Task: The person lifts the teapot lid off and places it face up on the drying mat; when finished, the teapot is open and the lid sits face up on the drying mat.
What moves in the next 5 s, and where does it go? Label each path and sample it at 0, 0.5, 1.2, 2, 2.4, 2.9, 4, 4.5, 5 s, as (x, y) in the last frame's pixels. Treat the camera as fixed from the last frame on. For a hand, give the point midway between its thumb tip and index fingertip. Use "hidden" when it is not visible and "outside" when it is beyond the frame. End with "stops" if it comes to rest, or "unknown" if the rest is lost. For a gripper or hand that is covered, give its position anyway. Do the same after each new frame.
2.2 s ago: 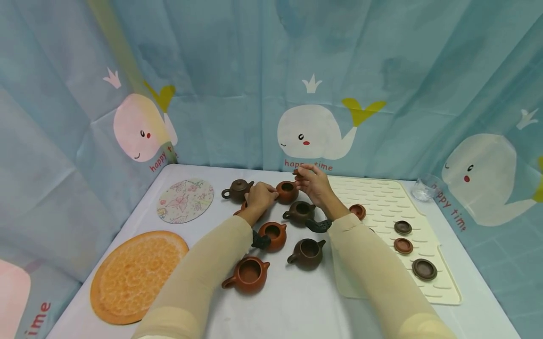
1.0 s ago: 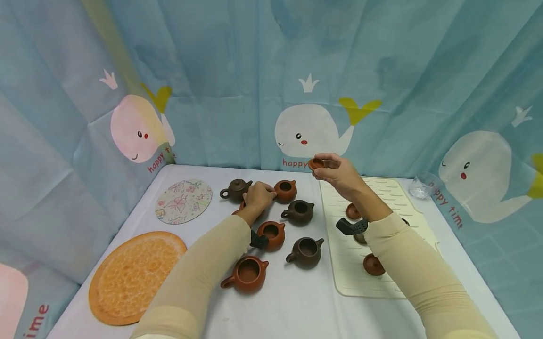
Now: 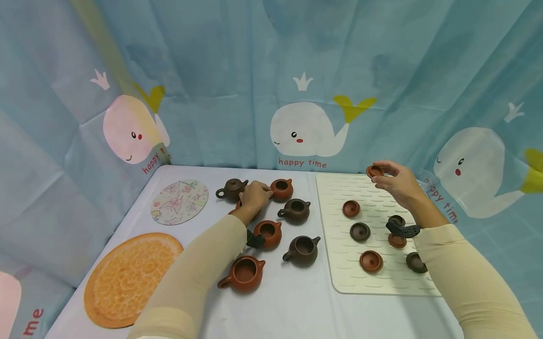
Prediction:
small red clay teapot lid: (374, 171) (385, 182) (385, 200) (382, 204) stops
left hand: (267, 192) (267, 192) (267, 192) (267, 192) (267, 191) (265, 178) (217, 175) (213, 181) (214, 187)
right hand: (368, 171) (380, 180) (380, 200) (378, 202) (386, 201) (391, 193) (342, 168) (315, 164) (283, 164)

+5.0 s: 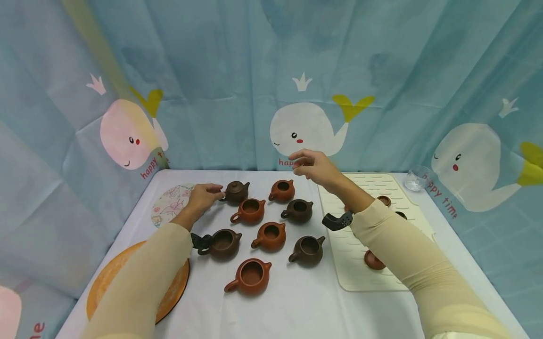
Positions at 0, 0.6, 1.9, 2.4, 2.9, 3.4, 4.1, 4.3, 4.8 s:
right hand: (286, 165) (253, 172) (226, 184) (225, 185) (226, 186) (231, 181) (231, 171) (233, 170) (228, 171)

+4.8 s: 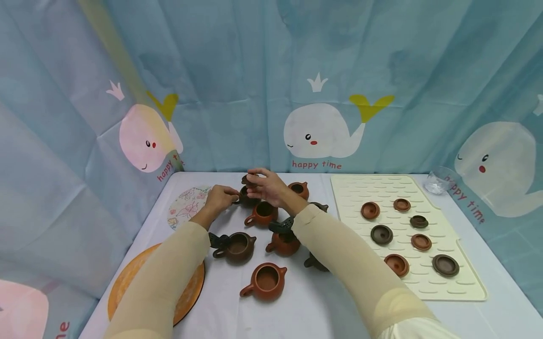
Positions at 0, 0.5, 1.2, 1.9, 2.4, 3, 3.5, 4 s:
dark brown clay teapot lid: (249, 179) (260, 174) (299, 162) (343, 160) (359, 171) (363, 186) (363, 190) (364, 191)
right hand: (242, 174) (251, 174) (292, 162) (337, 161) (354, 173) (358, 186) stops

